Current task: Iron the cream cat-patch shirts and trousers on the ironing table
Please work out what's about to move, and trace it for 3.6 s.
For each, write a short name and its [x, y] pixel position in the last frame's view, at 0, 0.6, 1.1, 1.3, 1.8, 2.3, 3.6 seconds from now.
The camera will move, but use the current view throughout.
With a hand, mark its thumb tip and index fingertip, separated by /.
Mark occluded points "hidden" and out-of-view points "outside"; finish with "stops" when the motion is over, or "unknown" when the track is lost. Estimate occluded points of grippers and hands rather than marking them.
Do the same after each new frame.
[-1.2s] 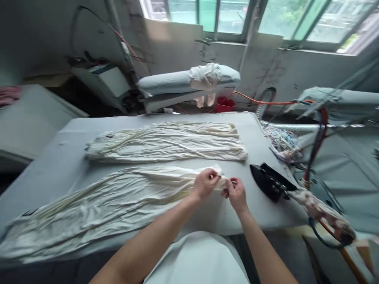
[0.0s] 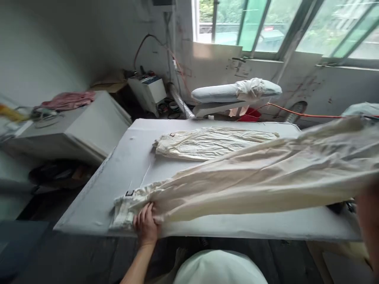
black steam iron: [342, 207] [342, 207] [342, 207] [320, 188] [271, 191] [255, 186] [145, 228]
cream cat-patch trousers: [249, 180] [191, 170] [223, 183] [218, 184] [210, 193] [213, 200] [181, 204]

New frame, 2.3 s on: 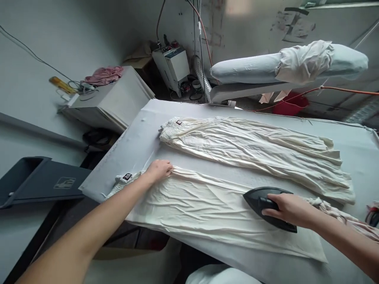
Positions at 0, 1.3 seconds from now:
black steam iron: [269, 207] [127, 214]
cream cat-patch trousers: [207, 211] [169, 208]
left hand: [175, 172]/[172, 174] [106, 197]/[114, 197]
right hand: [266, 211]/[274, 211] [97, 226]/[119, 216]

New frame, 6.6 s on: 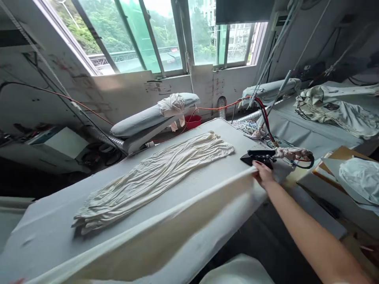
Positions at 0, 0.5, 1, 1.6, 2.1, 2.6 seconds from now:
black steam iron: [258, 159] [258, 159] [230, 186] [186, 229] outside [154, 274]
cream cat-patch trousers: [154, 241] [185, 220] [185, 220] [159, 260] [152, 266] [166, 256]
right hand: [252, 158]/[254, 162] [251, 170]/[250, 168] unknown

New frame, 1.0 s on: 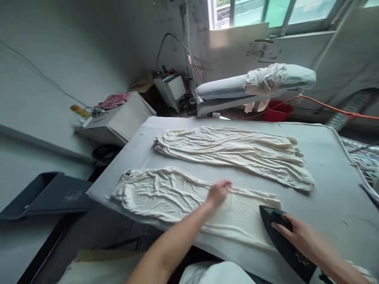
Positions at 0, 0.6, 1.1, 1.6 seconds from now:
black steam iron: [261, 219] [195, 202] [145, 199] [163, 205]
cream cat-patch trousers: [192, 204] [169, 201] [162, 200] [170, 207]
left hand: [231, 190]/[235, 190] [172, 173]/[169, 172] [112, 192]/[118, 192] [127, 201]/[129, 201]

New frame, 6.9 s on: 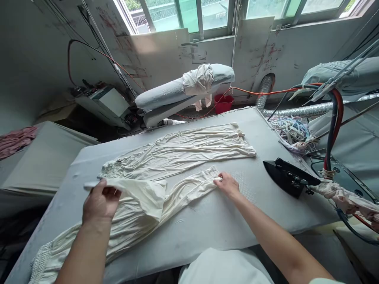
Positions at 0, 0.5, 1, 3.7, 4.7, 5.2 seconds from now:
black steam iron: [287, 177] [287, 177] [287, 177] [281, 175] [217, 208] [124, 215]
cream cat-patch trousers: [130, 217] [131, 216] [142, 220] [152, 225] [168, 229] [147, 241]
left hand: [110, 174]/[104, 185] [214, 173]/[210, 176] [232, 191]/[233, 191] [245, 247]/[243, 216] [125, 207]/[122, 209] [92, 235]/[80, 242]
right hand: [219, 181]/[220, 179] [221, 188]/[222, 191] [232, 183]/[229, 192] [281, 169]/[284, 164] [210, 206]/[217, 205] [116, 217]/[131, 208]

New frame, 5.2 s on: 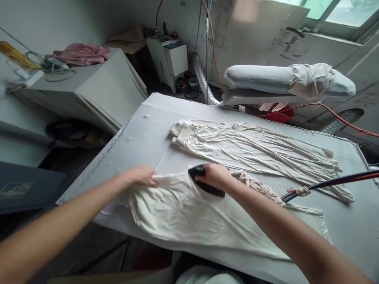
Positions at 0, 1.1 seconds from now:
black steam iron: [207, 180] [168, 198]
cream cat-patch trousers: [216, 217] [218, 232]
left hand: [165, 179]/[153, 179] [150, 220]/[149, 224]
right hand: [197, 177]/[206, 175] [154, 194]/[168, 191]

